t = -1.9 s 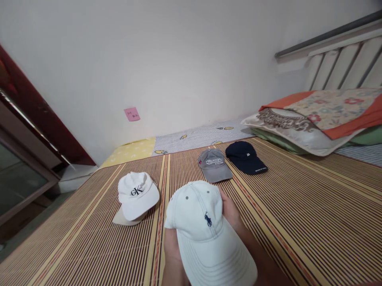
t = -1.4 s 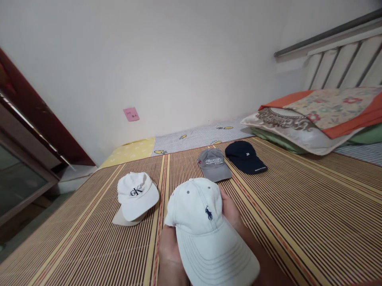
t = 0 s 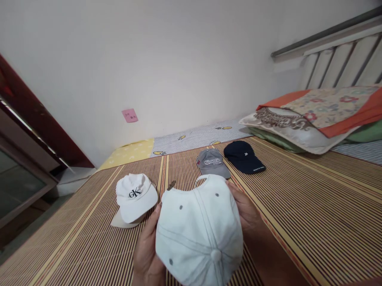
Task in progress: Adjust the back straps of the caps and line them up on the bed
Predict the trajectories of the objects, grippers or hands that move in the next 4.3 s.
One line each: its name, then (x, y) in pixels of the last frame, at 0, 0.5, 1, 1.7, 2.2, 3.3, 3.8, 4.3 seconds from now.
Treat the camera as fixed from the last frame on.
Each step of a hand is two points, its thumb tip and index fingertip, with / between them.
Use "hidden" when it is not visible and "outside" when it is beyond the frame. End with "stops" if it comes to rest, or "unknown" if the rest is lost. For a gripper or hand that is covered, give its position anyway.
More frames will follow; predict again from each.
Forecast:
pale blue polo cap: (200, 230) (198, 228) (205, 234) (208, 237) (198, 233) (214, 259) (208, 246) (211, 249)
left hand: (166, 209)/(167, 197) (180, 210)/(184, 205) (172, 209)/(172, 200) (181, 214)/(179, 214) (163, 205)/(165, 199) (169, 227)/(168, 228) (167, 209)/(161, 207) (176, 216)/(173, 217)
right hand: (221, 181)/(214, 176) (209, 186)/(207, 184) (220, 192)/(209, 188) (217, 190)/(211, 193) (214, 185)/(205, 181) (240, 213)/(217, 187) (218, 194)/(208, 181) (231, 208)/(219, 193)

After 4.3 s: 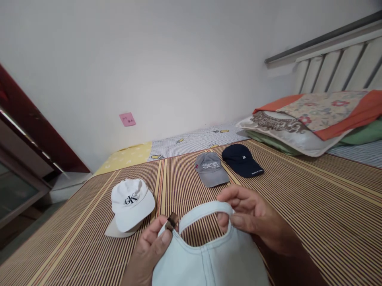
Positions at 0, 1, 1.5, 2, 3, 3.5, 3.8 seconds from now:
pale blue polo cap: (210, 264) (211, 262) (208, 263) (209, 262) (202, 268) (214, 265) (214, 268)
right hand: (230, 218)/(218, 202) (231, 218)/(218, 209) (217, 217)/(212, 208) (205, 211)/(204, 209) (195, 233)/(194, 232) (204, 210)/(206, 218) (200, 217)/(204, 225)

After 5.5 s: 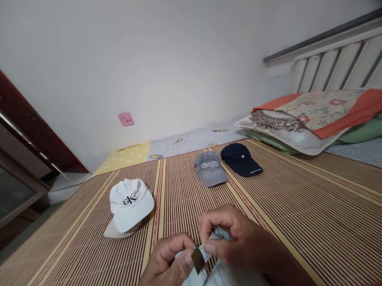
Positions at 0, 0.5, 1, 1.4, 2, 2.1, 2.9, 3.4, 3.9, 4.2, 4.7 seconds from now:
pale blue polo cap: (220, 276) (218, 278) (213, 277) (214, 275) (217, 277) (219, 280) (219, 279) (215, 269) (211, 262) (206, 254) (208, 260)
right hand: (205, 251)/(211, 251) (203, 248)/(209, 251) (207, 259)/(198, 238) (201, 249)/(195, 239) (204, 230)/(207, 234) (206, 232)/(212, 234) (201, 230)/(204, 229) (206, 201)/(209, 206) (206, 212)/(200, 202) (212, 201)/(207, 194) (209, 202)/(205, 199)

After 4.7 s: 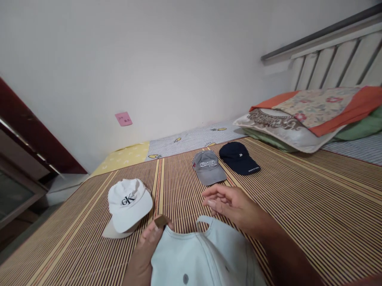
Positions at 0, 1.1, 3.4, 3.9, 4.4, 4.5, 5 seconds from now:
pale blue polo cap: (204, 258) (182, 251) (195, 263) (204, 258) (214, 273) (213, 255) (211, 256)
right hand: (205, 201)/(202, 198) (197, 211)/(192, 211) (197, 240)/(183, 224) (222, 185)/(213, 176) (230, 203)/(219, 192) (218, 193)/(209, 184) (203, 194)/(202, 196)

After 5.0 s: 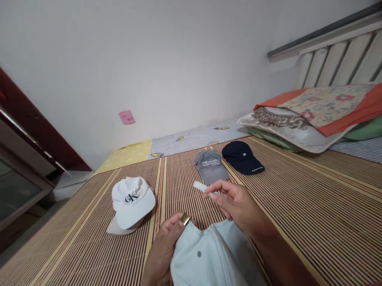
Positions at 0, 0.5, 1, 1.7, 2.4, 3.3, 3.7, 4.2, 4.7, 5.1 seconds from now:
pale blue polo cap: (214, 256) (214, 258) (212, 260) (213, 261) stops
left hand: (187, 217)/(186, 217) (189, 224)/(195, 230) (191, 222)/(195, 231) (190, 225)/(196, 231) (190, 227)/(195, 234) (190, 227)/(203, 245) (195, 228)/(197, 242) (190, 226)/(196, 239) (195, 227)/(200, 228) (190, 226)/(193, 237)
right hand: (207, 193)/(205, 195) (204, 200)/(202, 200) (202, 213)/(201, 217) (201, 214)/(201, 218) (201, 219)/(201, 221) (202, 221)/(203, 224) (202, 222)/(203, 224) (201, 221)/(202, 224) (197, 223)/(199, 227) (207, 232)/(200, 221)

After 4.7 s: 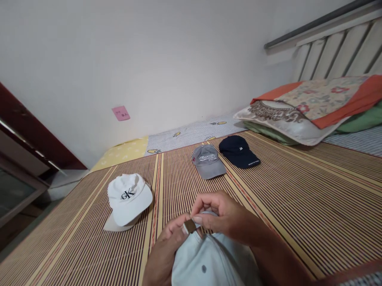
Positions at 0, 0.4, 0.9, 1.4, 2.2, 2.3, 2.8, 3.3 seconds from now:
left hand: (190, 223)/(196, 223) (186, 221)/(189, 232) (191, 224)/(192, 235) (190, 223)/(190, 218) (186, 218)/(187, 217) (188, 219)/(189, 219) (191, 224)/(194, 237) (196, 225)/(197, 234)
right hand: (192, 219)/(195, 222) (203, 226)/(196, 216) (201, 229)/(195, 223) (200, 229)/(193, 222) (205, 222)/(200, 215) (203, 222)/(201, 218) (199, 220)/(202, 226) (199, 218)/(204, 224)

